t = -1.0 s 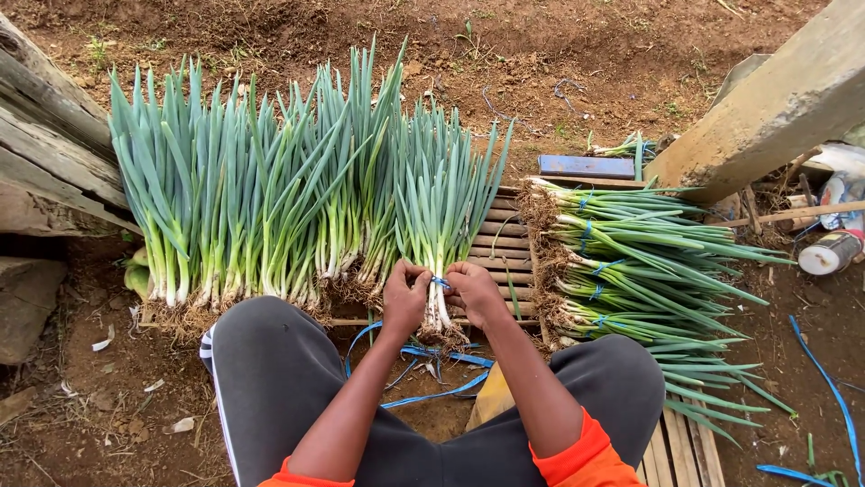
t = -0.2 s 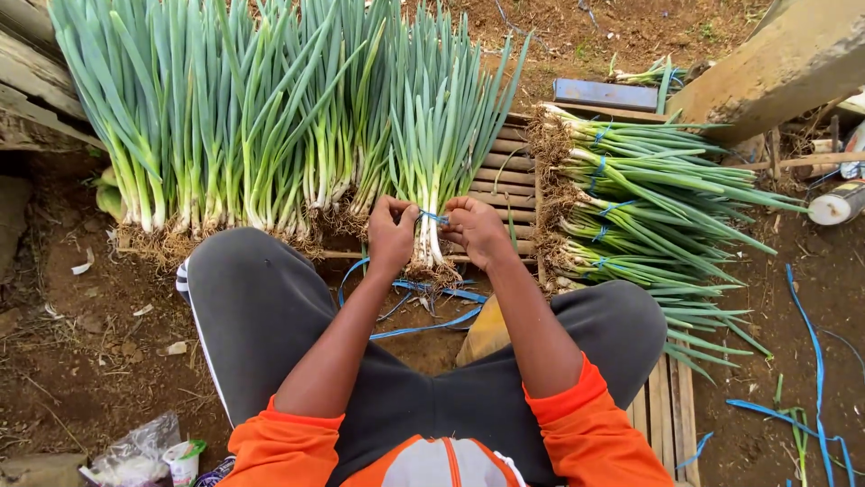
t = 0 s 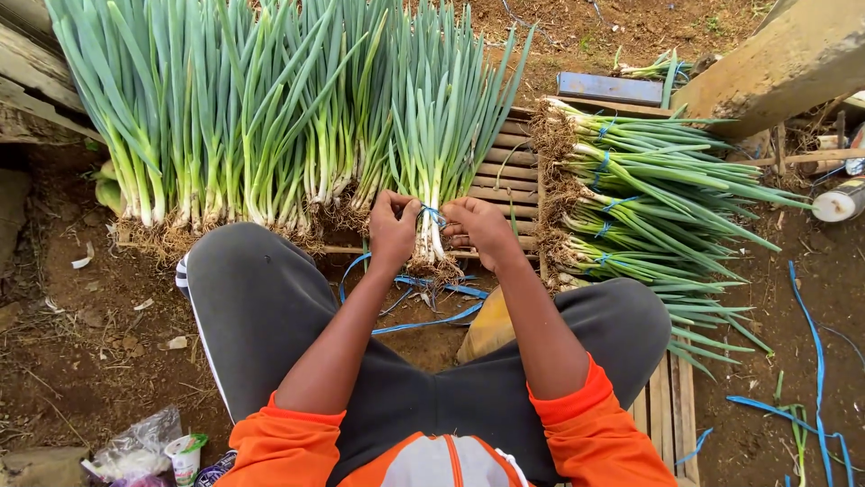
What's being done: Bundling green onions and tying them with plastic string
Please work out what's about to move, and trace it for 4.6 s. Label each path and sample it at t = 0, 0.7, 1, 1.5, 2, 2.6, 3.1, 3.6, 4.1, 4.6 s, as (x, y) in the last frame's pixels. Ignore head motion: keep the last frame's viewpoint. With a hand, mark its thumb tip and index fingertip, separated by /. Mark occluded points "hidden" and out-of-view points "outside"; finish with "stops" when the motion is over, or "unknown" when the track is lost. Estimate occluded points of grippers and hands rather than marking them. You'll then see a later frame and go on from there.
right hand: (448, 209)/(445, 208) (456, 216)/(456, 219) (458, 211)/(458, 214) (450, 195)/(448, 198) (441, 201)/(448, 180) (440, 214)/(440, 207) (456, 222)/(453, 229) (450, 196)/(444, 205) (437, 206)/(445, 187) (441, 197)/(445, 196)

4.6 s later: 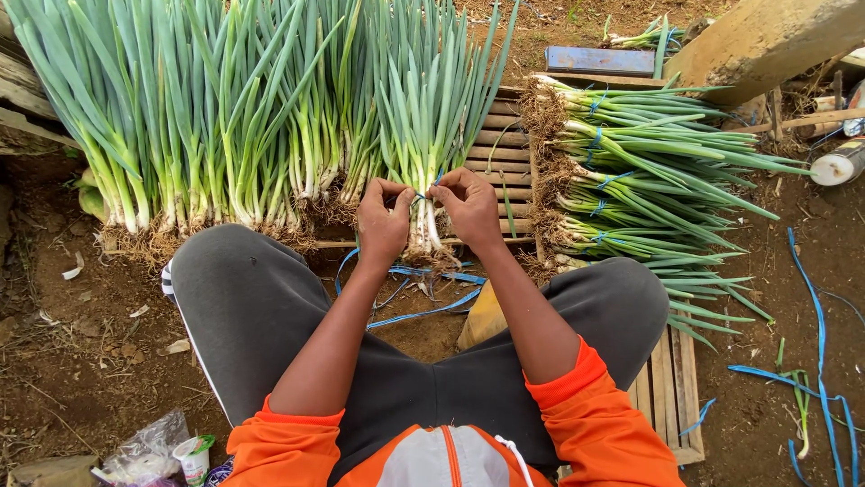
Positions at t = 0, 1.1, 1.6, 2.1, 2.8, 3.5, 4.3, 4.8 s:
left hand: (408, 188)/(405, 189) (428, 199)/(422, 200) (428, 198)/(427, 192) (425, 207)/(425, 205) (430, 210)/(428, 211) (436, 211)/(435, 205) (430, 206)/(432, 205) (424, 207)/(425, 210)
right hand: (429, 185)/(433, 184) (426, 212)/(422, 205) (430, 198)/(430, 194) (430, 199)/(427, 196) (434, 202)/(432, 197) (435, 199)/(435, 194) (441, 210)/(448, 197) (438, 209)/(451, 198)

